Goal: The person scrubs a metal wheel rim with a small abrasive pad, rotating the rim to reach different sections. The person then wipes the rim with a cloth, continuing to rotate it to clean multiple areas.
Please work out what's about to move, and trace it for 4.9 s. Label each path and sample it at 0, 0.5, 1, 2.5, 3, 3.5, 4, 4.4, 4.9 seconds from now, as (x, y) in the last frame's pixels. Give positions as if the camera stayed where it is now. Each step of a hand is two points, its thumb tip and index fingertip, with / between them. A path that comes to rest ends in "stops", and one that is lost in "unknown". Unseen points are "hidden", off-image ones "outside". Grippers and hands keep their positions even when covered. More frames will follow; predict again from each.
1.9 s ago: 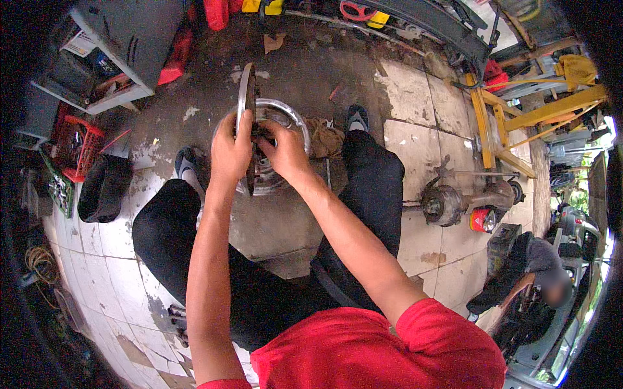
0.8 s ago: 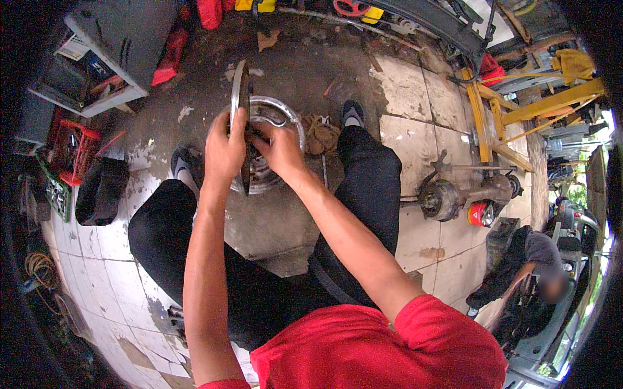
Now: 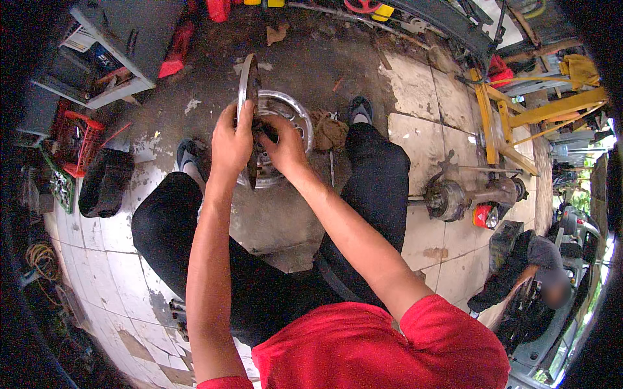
right hand: (260, 135)/(262, 117) (264, 134)/(260, 114) (261, 133)/(258, 115) (261, 135)/(261, 120) (264, 136)/(261, 124) (263, 135)/(261, 123) (262, 134)/(258, 127) stops

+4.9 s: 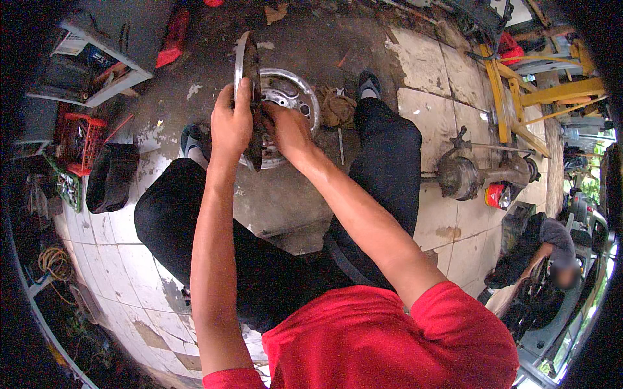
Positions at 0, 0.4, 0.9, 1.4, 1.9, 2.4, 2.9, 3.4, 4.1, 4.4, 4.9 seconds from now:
reddish-brown sandpaper piece: (262, 112) (267, 106) (268, 104) (265, 106) (263, 104) (262, 102) (265, 100) stops
right hand: (266, 118)/(262, 110) (264, 111)/(259, 98) (265, 111)/(262, 93) (264, 114)/(263, 93) (263, 112)/(262, 93) (262, 111)/(260, 90) (263, 109)/(261, 89) (261, 109)/(259, 88) (260, 109)/(258, 91) (261, 106)/(260, 92) (261, 104)/(261, 91)

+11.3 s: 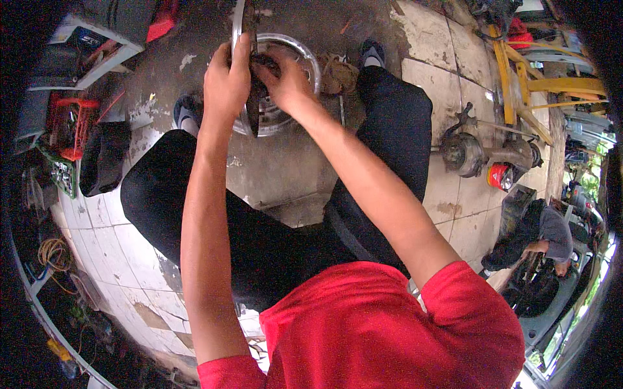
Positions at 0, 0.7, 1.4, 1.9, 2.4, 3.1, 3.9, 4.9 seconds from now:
round metal disc with center hole: (249, 62) (247, 57) (249, 59) (247, 59) (244, 60) (237, 63) (292, 78) (268, 93)
reddish-brown sandpaper piece: (265, 64) (260, 71) (282, 44) (276, 45) (266, 61) (251, 50) (371, 19) (350, 30)
left hand: (241, 38)/(235, 46) (239, 34)/(233, 42) (252, 34)/(245, 41) (250, 34)/(242, 42) (240, 34)/(238, 42) (220, 31)/(225, 38) (313, 109)/(321, 75) (270, 139)/(285, 118)
right hand: (254, 67)/(258, 57) (258, 76)/(255, 61) (281, 52)/(281, 34) (282, 55)/(274, 35) (255, 70)/(256, 55) (248, 61)/(252, 43) (392, 13)/(396, 5) (386, 21)/(362, 13)

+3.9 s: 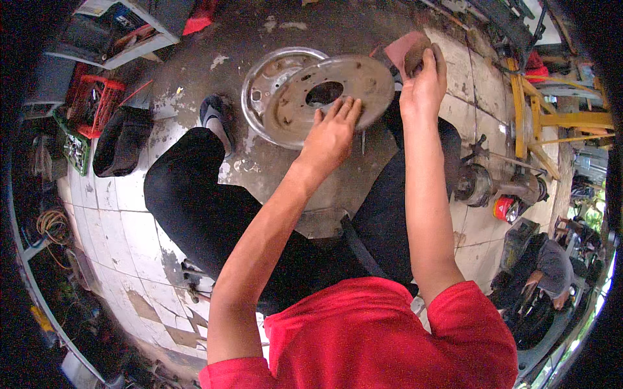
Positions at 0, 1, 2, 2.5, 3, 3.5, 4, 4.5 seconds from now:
round metal disc with center hole: (328, 99) (299, 110) (298, 115) stops
reddish-brown sandpaper piece: (408, 53) (388, 62) (307, 128) hidden hidden hidden hidden hidden
left hand: (343, 132)/(355, 101) (295, 154)/(312, 136) (259, 33)/(252, 17) (282, 70)/(273, 43) (276, 88)/(268, 66) (294, 95)/(286, 68) (290, 91)/(283, 64) (195, 29)/(208, 21)
right hand: (428, 50)/(431, 42) (421, 58)/(400, 46) (313, 135)/(305, 119) (305, 147)/(310, 126) (315, 138)/(313, 121) (322, 137)/(322, 119) (323, 138)/(324, 121) (318, 143)/(316, 124)

